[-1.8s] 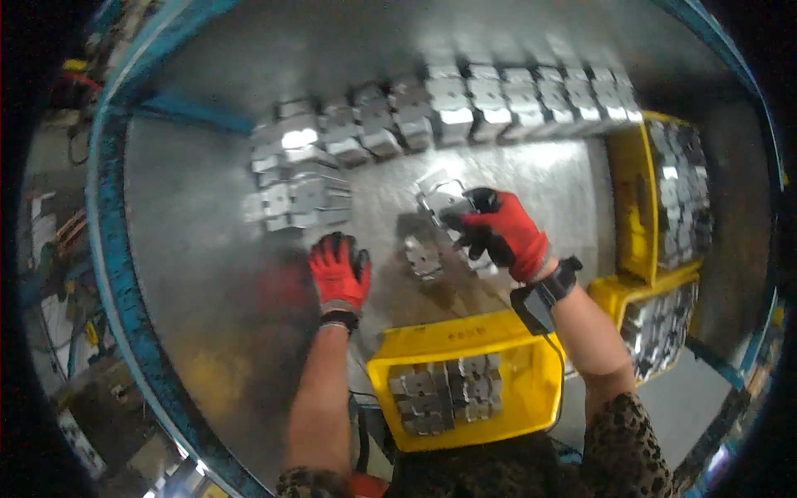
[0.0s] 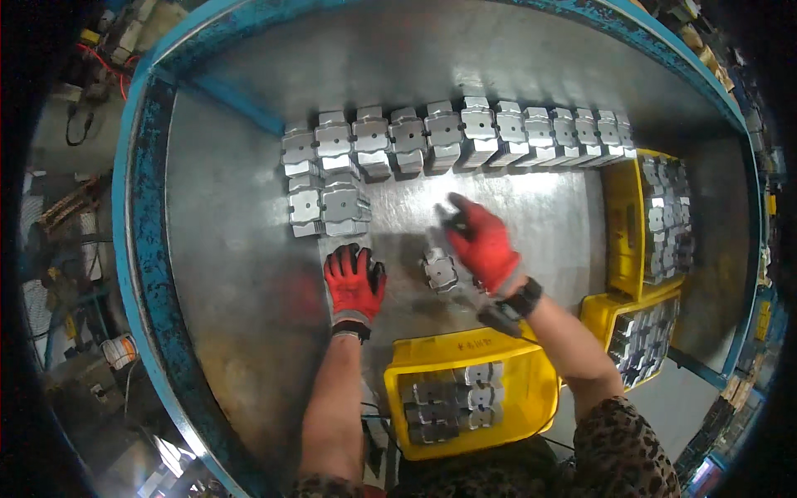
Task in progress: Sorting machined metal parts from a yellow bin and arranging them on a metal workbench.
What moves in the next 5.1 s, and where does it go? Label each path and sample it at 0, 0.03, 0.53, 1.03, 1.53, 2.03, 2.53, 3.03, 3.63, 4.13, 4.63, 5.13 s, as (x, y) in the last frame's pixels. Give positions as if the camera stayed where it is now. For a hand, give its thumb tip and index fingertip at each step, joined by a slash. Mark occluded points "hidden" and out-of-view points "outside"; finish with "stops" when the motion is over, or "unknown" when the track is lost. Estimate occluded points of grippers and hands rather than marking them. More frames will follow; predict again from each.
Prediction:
small stack of metal plates: (488, 271) (488, 271) (488, 271) (503, 267) (484, 241) (405, 136) (407, 129) (401, 129) (408, 124) stops
right hand: (446, 233)/(451, 199) (464, 233)/(468, 201) (503, 261)/(496, 233) (515, 259)/(510, 245) (504, 246)/(503, 250) (420, 161)/(412, 164) (410, 153)/(406, 163) (410, 169)/(410, 178) (473, 160)/(478, 140) (462, 166)/(471, 130) (467, 168)/(479, 136) (439, 269)/(419, 246)

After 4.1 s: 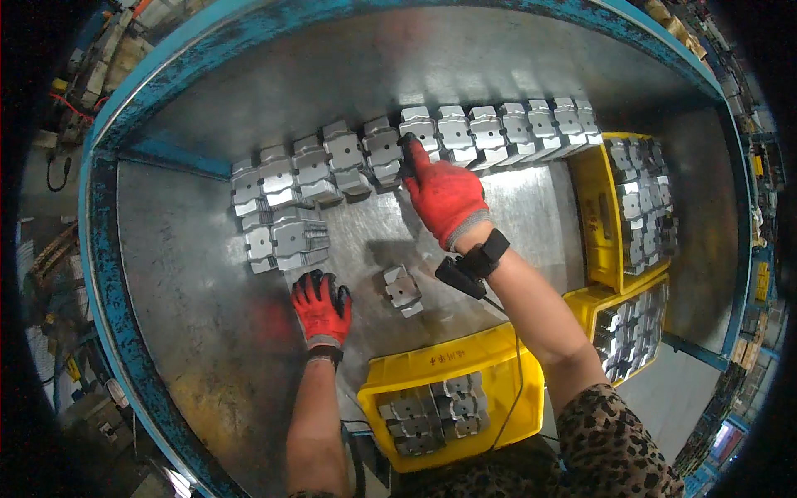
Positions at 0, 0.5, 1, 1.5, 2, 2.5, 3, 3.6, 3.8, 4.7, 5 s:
small stack of metal plates: (402, 290) (402, 290) (399, 294) (427, 278) (420, 278) (419, 272) (414, 267) (396, 281) (382, 286) outside outside
left hand: (342, 296)/(322, 276) (345, 296)/(323, 275) (345, 297)/(325, 275) (347, 297)/(326, 274) (346, 297)/(325, 274) (347, 297)/(327, 273) (346, 294)/(326, 272) (345, 295)/(325, 273) (347, 291)/(329, 268) outside outside
right hand: (408, 181)/(415, 142) (413, 183)/(422, 148) (401, 286)/(379, 265) (443, 279)/(443, 255) (440, 279)/(439, 252) (434, 273)/(436, 248) (422, 268)/(422, 261) (407, 278)/(404, 268) (399, 280)/(390, 265) outside outside

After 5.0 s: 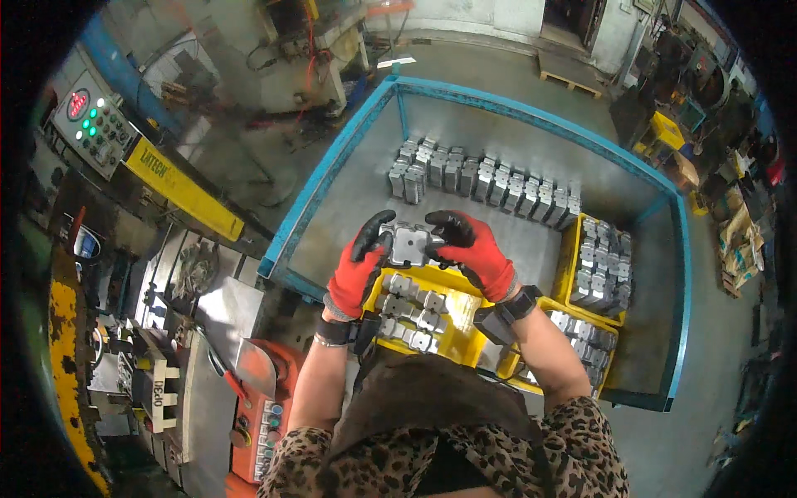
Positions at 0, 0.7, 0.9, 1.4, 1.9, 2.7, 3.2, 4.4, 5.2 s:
small stack of metal plates: (407, 244) (391, 239) (395, 261) (410, 242) (429, 229) (446, 221) (461, 199) (452, 221) (452, 215)
thin bunch of metal plates: hidden hidden hidden hidden hidden hidden hidden (453, 218) (471, 164)
left hand: (385, 247)/(389, 218) (374, 241)/(374, 215) (385, 256)/(388, 238) (406, 237)/(406, 221) (418, 214)/(420, 208) (411, 231)/(401, 212) stops
right hand: (435, 252)/(430, 221) (411, 246)/(407, 221) (400, 265)/(403, 245) (410, 248)/(407, 243) (433, 230)/(430, 232) (448, 221)/(447, 224) (462, 201)/(463, 200) (444, 229)/(463, 227) (459, 170)/(478, 176)

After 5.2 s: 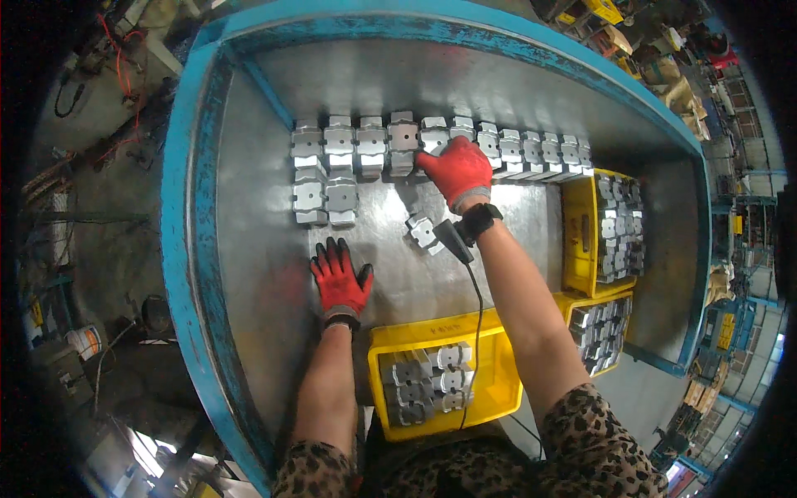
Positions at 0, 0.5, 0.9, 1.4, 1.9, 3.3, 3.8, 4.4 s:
right hand: (418, 159)/(449, 154) (421, 156)/(451, 147) (434, 169)/(441, 145) (428, 168)/(435, 149) (458, 229)/(462, 197) (408, 244)/(426, 218) (385, 247)/(414, 192) (362, 228)/(369, 197)

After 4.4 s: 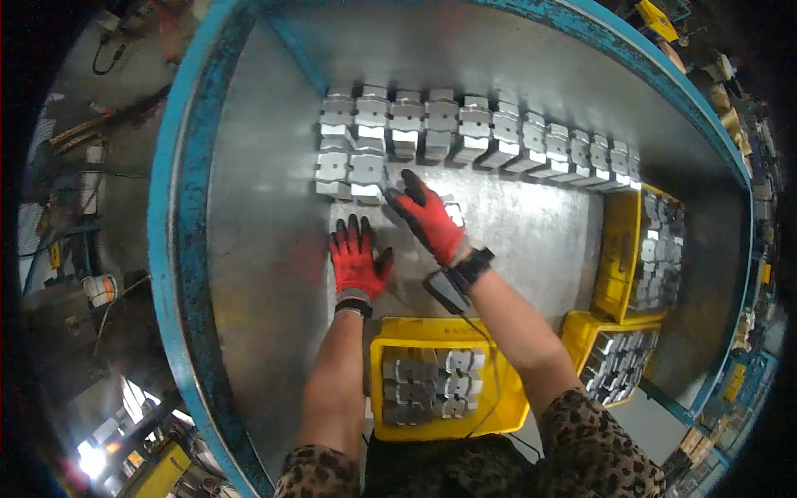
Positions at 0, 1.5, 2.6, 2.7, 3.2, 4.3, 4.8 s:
small stack of metal plates: (451, 213) (435, 225) (531, 137) (528, 137) (577, 147) (539, 134) (539, 133)
right hand: (386, 209)/(399, 177) (433, 252)/(440, 192) (527, 169)/(537, 97) (528, 170)/(538, 99) (567, 178)/(578, 111) (530, 159)/(560, 129) (526, 152)/(545, 147)

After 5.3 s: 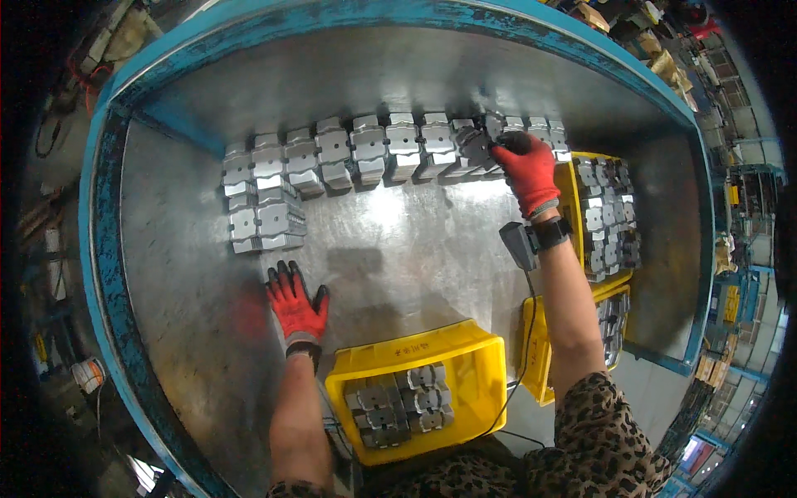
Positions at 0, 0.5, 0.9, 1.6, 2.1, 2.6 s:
small stack of metal plates: (477, 144) (473, 139) (471, 135) (463, 132) stops
right hand: (489, 148)/(496, 142) (470, 167)/(488, 151) (461, 165)/(476, 154) (460, 173)/(465, 118) (469, 166)/(465, 138) (493, 268)/(508, 218)

